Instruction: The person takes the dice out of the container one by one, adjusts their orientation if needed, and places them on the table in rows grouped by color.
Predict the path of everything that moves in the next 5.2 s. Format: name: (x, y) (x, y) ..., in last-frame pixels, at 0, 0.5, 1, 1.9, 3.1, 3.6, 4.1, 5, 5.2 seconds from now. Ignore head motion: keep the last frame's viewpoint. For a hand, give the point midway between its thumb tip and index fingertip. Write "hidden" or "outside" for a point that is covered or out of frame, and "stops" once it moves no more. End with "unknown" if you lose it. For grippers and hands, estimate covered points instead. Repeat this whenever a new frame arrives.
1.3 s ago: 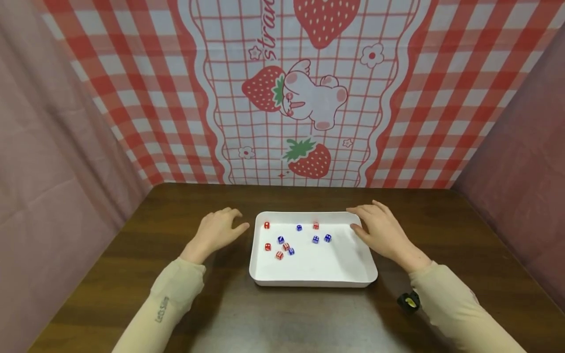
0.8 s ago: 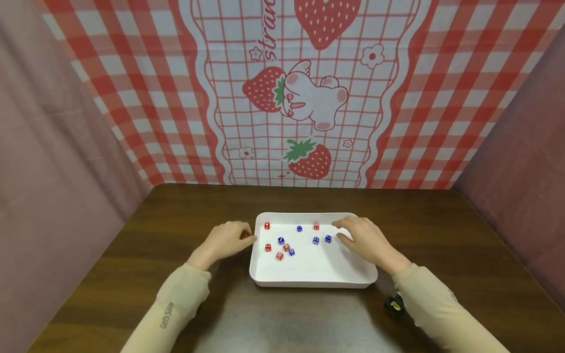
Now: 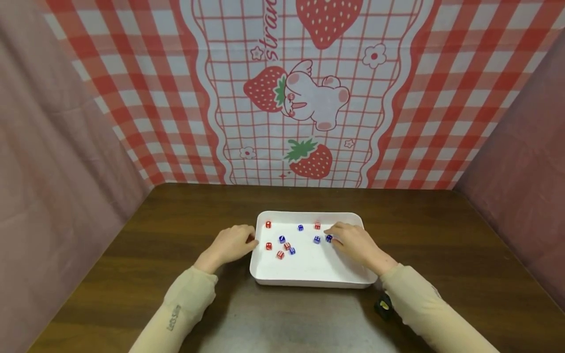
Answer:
blue die: (329, 238) (330, 239) (331, 241) (322, 244) (297, 265) (286, 284) (271, 307) (256, 326) (255, 327)
right hand: (333, 236) (333, 239) (335, 242) (325, 244) (300, 266) (289, 284) (274, 306) (259, 327) (259, 328)

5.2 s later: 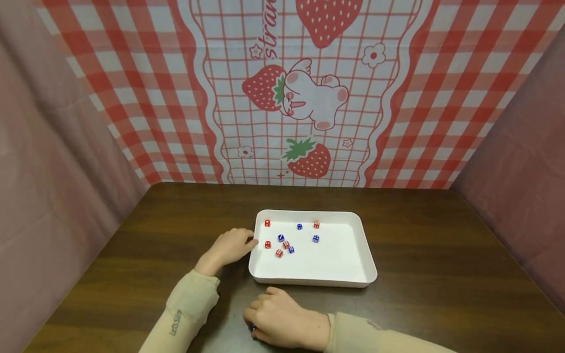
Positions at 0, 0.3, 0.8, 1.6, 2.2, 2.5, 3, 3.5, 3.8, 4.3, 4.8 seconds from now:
right hand: (258, 328) (258, 328) (258, 328) (267, 289) (284, 260) (289, 251) (296, 247) (297, 247) stops

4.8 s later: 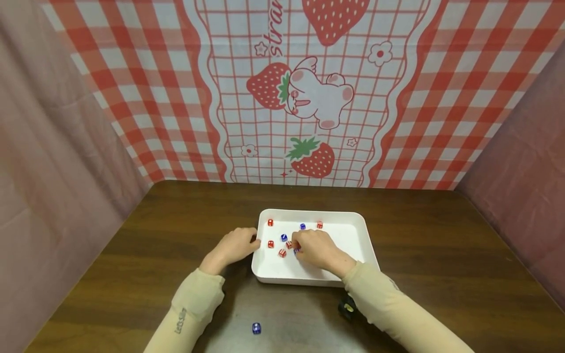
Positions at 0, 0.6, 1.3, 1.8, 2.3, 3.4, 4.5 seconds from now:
blue die: (297, 250) (296, 257) (291, 266) (287, 276) (282, 291) (275, 322) (274, 324)
right hand: (303, 250) (299, 256) (296, 265) (292, 274) (287, 291) (281, 320) (288, 289)

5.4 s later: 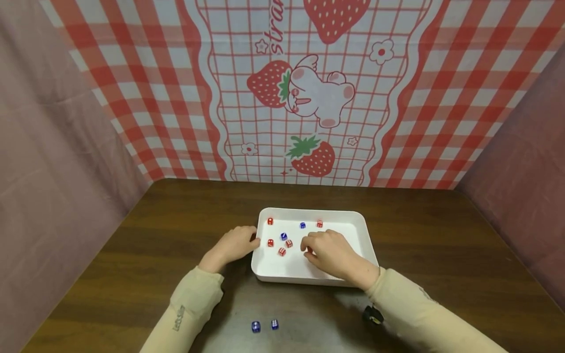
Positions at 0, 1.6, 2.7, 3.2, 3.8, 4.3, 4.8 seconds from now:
blue die: (319, 237) (319, 237) (321, 239) (317, 240) (311, 249) (307, 259) (303, 278)
right hand: (310, 250) (322, 238) (326, 240) (321, 241) (314, 247) (311, 256) (307, 274)

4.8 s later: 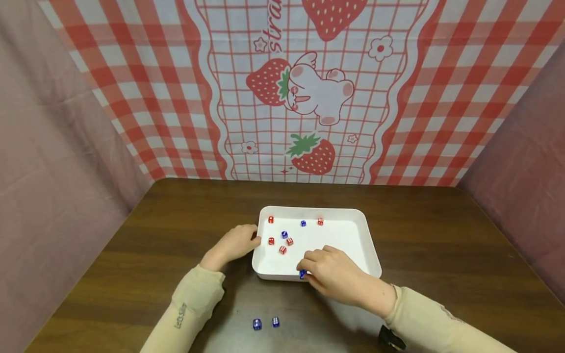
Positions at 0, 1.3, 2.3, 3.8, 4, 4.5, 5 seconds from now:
blue die: (303, 275) (294, 308) (297, 313) stops
right hand: (308, 271) (299, 305) (300, 309) (312, 245) (312, 240) (314, 226) (313, 218)

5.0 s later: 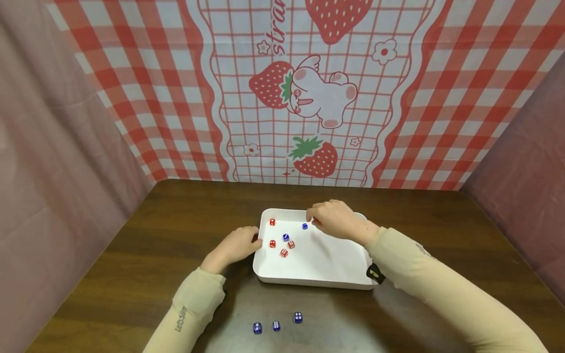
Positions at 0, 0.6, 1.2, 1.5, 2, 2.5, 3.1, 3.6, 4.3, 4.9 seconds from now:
blue die: (305, 227) (305, 227) (305, 227) (305, 227) (304, 226) (306, 228) (309, 227) (312, 227) (316, 234) (320, 247)
right hand: (315, 221) (312, 221) (310, 225) (308, 225) (306, 226) (309, 230) (312, 227) (315, 227) (319, 235) (323, 249)

